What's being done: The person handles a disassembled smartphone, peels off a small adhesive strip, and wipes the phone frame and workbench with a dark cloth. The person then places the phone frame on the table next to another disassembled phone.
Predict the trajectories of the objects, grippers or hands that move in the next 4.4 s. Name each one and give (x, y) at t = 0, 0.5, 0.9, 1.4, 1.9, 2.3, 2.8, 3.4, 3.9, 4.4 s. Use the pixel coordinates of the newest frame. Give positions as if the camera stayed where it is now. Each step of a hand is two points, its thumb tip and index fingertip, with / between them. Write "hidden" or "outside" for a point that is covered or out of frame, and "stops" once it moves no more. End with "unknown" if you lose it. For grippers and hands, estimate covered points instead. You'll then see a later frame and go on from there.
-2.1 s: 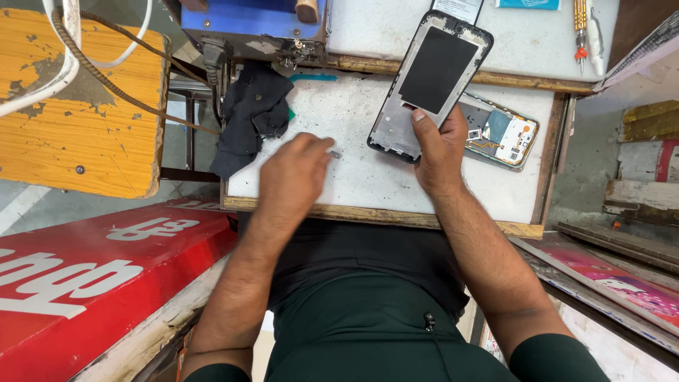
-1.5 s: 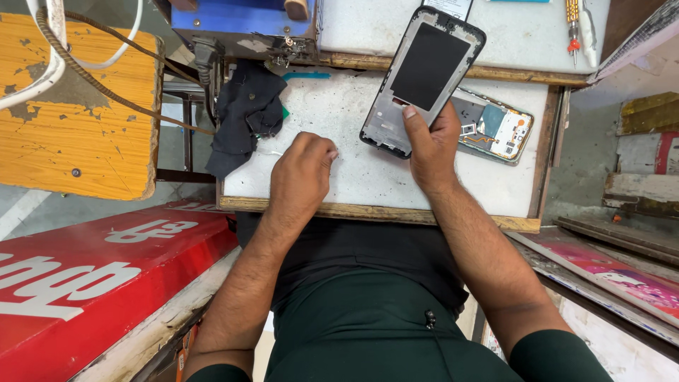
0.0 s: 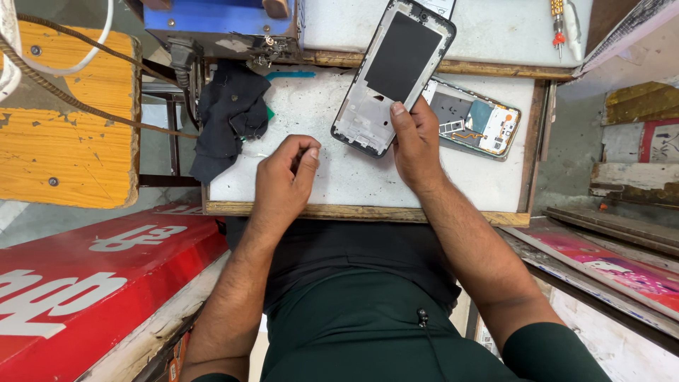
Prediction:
black and silver phone frame: (394, 77) (387, 83) (386, 83) (371, 92) (359, 120) (357, 125) (364, 128) (364, 131) stops
left hand: (316, 151)/(317, 148) (304, 147)/(306, 139) (310, 151)/(306, 145) (332, 147)/(332, 140) (317, 145)/(312, 136) (340, 123)/(341, 105) (361, 84)/(361, 78) (358, 82)/(357, 81) (355, 84)/(352, 80) (361, 83)/(357, 82)
right hand: (400, 108)/(385, 96) (396, 113)/(381, 103) (392, 115)/(377, 107) (367, 130)/(363, 104) (382, 99)/(388, 86) (377, 103)/(386, 90) (370, 106)/(373, 81) (370, 113)/(375, 86) stops

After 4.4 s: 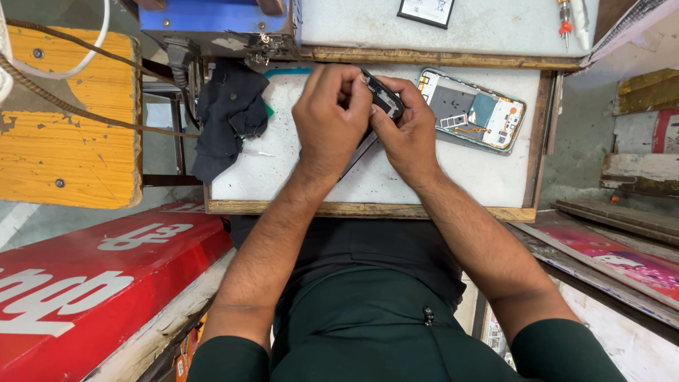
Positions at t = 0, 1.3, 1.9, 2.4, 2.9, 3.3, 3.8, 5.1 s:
black and silver phone frame: (367, 129) (368, 128) (359, 128) (357, 160) (355, 158) (356, 157) (355, 147) (349, 132)
left hand: (361, 78)/(358, 77) (363, 82)/(358, 80) (347, 75)/(343, 75) (350, 106)/(351, 90) (335, 88)/(327, 89) (296, 100)/(300, 88) (301, 115)/(297, 115) (323, 113)/(329, 100)
right hand: (373, 110)/(376, 83) (374, 109)/(378, 81) (371, 107)/(373, 82) (364, 124)/(356, 101) (364, 122)/(356, 102) (365, 123)/(357, 101) (368, 118)/(365, 93) (357, 131)/(369, 68)

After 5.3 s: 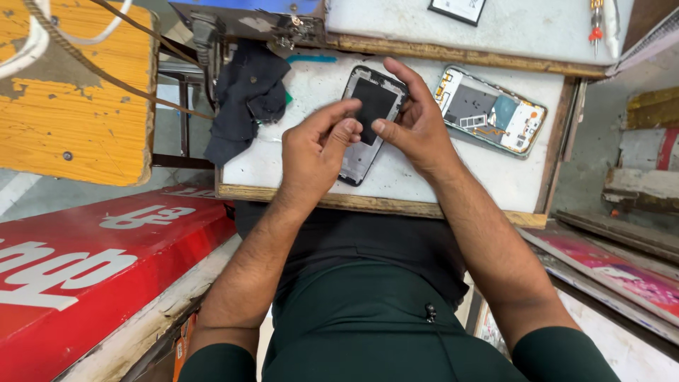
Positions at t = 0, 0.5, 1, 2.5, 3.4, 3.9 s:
black and silver phone frame: (368, 123) (367, 123) (367, 123) (379, 114) (369, 112) (369, 112)
left hand: (352, 124)/(355, 105) (368, 134)/(370, 122) (369, 132)/(374, 122) (288, 30)/(278, 9) (343, 137)/(337, 133) (373, 130)/(376, 123)
right hand: (374, 126)/(388, 62) (372, 130)/(387, 63) (375, 131)/(387, 65) (388, 105)/(389, 70) (399, 115)/(401, 110) (389, 121)/(395, 114)

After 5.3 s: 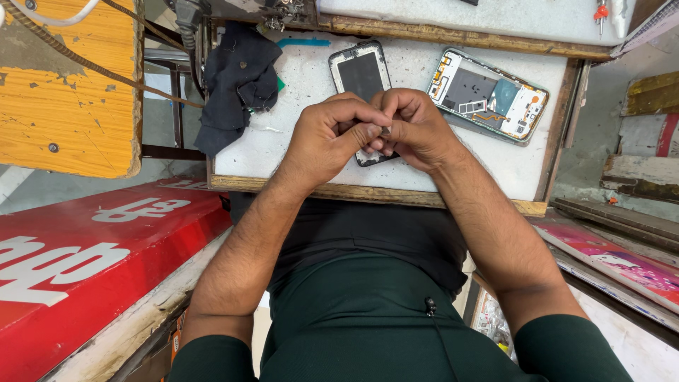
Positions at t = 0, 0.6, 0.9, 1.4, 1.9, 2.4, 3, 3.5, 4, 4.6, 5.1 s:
small adhesive strip: (384, 129) (384, 125) (389, 122) (386, 120) (388, 118) (397, 124) (394, 120) (391, 114) stops
left hand: (378, 127)/(384, 123) (377, 123)/(383, 119) (381, 121)/(388, 115) (380, 119)/(387, 113) (381, 116)/(388, 111) (390, 121)/(397, 115) (387, 117)/(395, 113) (383, 114)/(392, 110) (388, 115)/(395, 110) stops
right hand: (385, 124)/(387, 124) (386, 123)/(390, 123) (387, 117)/(393, 120) (390, 119)/(394, 121) (390, 118)/(396, 121) (397, 115)/(400, 116) (395, 118)/(399, 120) (394, 114)/(399, 119) stops

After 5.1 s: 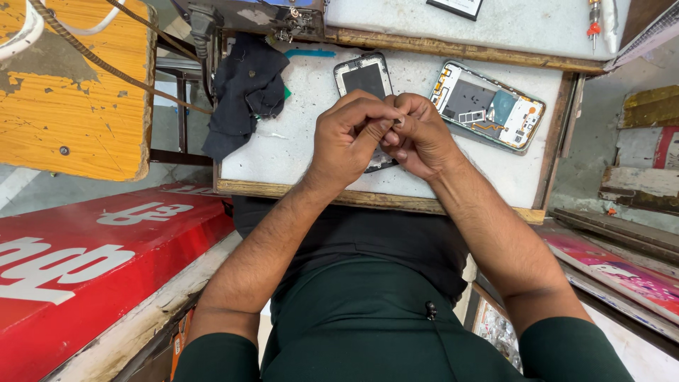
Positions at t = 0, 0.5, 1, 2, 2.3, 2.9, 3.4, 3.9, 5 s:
small adhesive strip: (397, 121) (392, 118) (394, 123) (401, 128) (399, 124) (406, 132) (401, 121) stops

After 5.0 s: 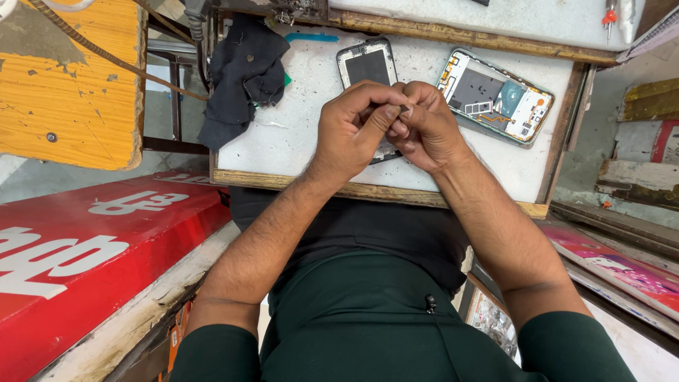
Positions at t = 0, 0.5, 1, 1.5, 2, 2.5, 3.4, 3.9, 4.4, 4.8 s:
left hand: (397, 108)/(404, 104) (399, 108)/(406, 105) (398, 106)/(404, 103) (397, 104)/(402, 100) (398, 105)/(404, 103) (399, 105)/(405, 104) (345, 155)/(359, 155) (359, 158)/(366, 154) (387, 157)/(391, 148) (407, 183)/(411, 173)
right hand: (406, 109)/(409, 110) (409, 105)/(413, 111) (408, 105)/(411, 110) (407, 104)/(411, 108) (407, 105)/(410, 108) (407, 107)/(412, 110) (450, 98)/(450, 104) (414, 108)/(412, 111) (401, 110)/(408, 99) (433, 90)/(422, 103)

